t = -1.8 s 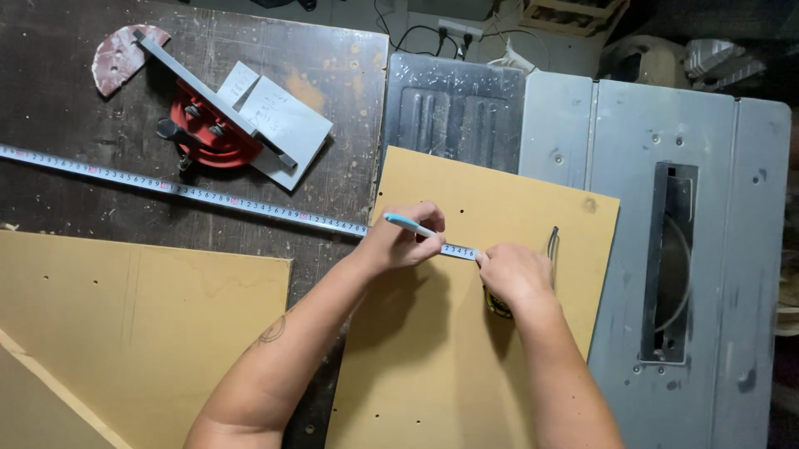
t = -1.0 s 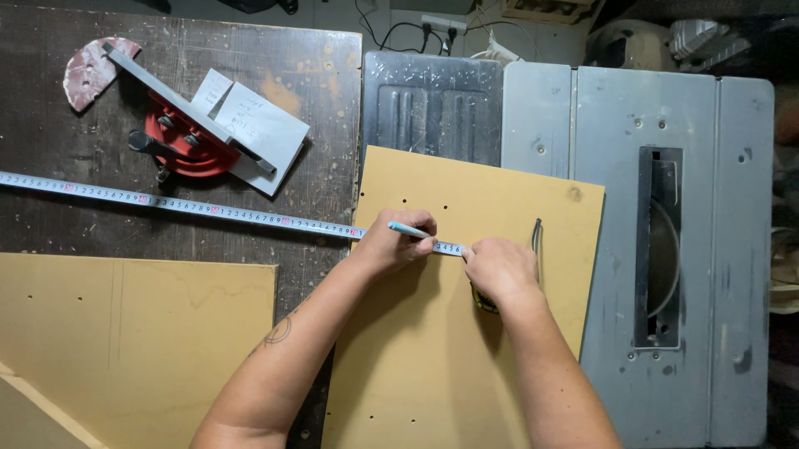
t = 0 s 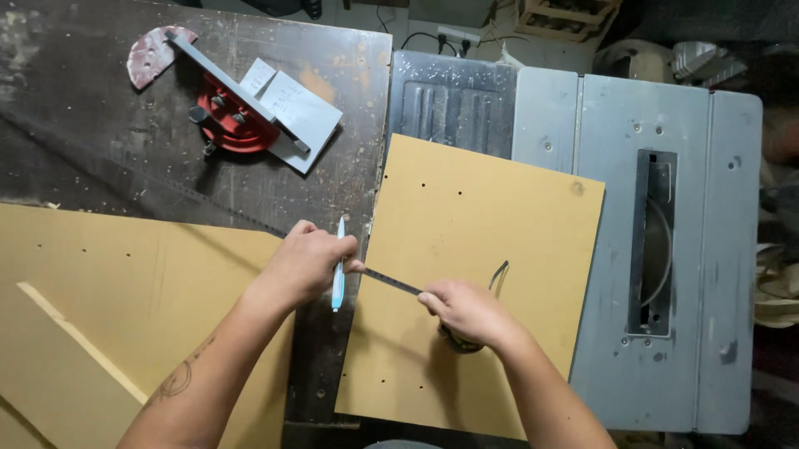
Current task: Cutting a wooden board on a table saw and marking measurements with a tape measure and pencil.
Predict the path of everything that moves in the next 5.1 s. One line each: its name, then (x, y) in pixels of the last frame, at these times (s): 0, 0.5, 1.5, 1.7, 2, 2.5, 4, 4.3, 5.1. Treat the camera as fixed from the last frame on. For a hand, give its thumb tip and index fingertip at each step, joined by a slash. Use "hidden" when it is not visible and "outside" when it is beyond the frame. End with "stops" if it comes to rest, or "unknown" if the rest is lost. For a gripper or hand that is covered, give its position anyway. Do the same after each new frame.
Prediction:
black and yellow tape measure: (459, 337) (369, 419) (485, 236) (441, 294) (368, 363) outside (482, 425) (496, 422) (480, 417)
light blue pen: (338, 264) (309, 375) (343, 174) (356, 240) (244, 335) (295, 440) (312, 369) (87, 348) (323, 362)
left hand: (358, 262)/(345, 262) (303, 366)/(309, 370) (339, 169)/(347, 170) (357, 234)/(355, 237) (287, 323)/(265, 305) outside/(309, 437) (321, 366)/(313, 364) (105, 345)/(107, 342) (328, 361)/(327, 363)
right hand: (425, 294)/(434, 313) (321, 380)/(344, 382) (461, 201)/(470, 221) (411, 254)/(421, 272) (348, 315)/(349, 337) outside (453, 387)/(461, 396) (465, 383)/(474, 390) (454, 381)/(465, 391)

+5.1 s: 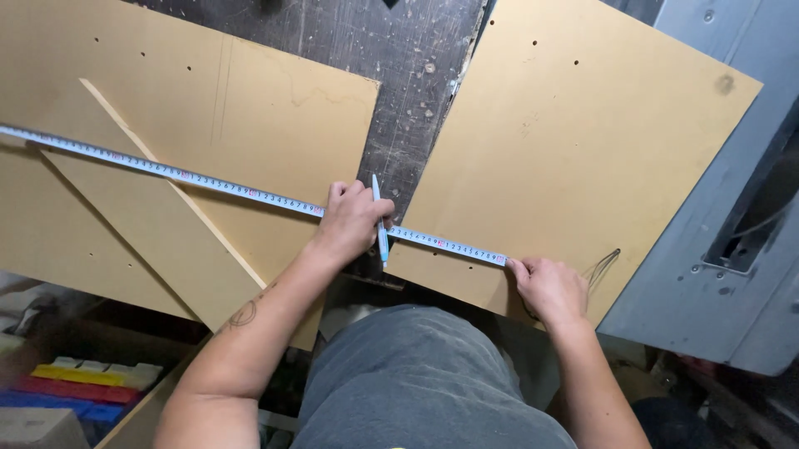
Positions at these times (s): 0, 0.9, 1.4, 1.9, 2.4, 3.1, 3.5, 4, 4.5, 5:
black and yellow tape measure: (531, 299) (530, 304) (525, 302) (520, 307) stops
light blue pen: (380, 221) (350, 212) (381, 224) (384, 223) (385, 222) (389, 217) (388, 222) (389, 220) (408, 217) (452, 248)
left hand: (385, 221)/(384, 222) (353, 206)/(354, 211) (392, 222)/(386, 227) (391, 216)/(389, 226) (390, 215)/(389, 226) (394, 212)/(393, 219) (395, 221)/(393, 221) (387, 221)/(393, 224) (421, 219)/(425, 205) (475, 259)/(473, 253)

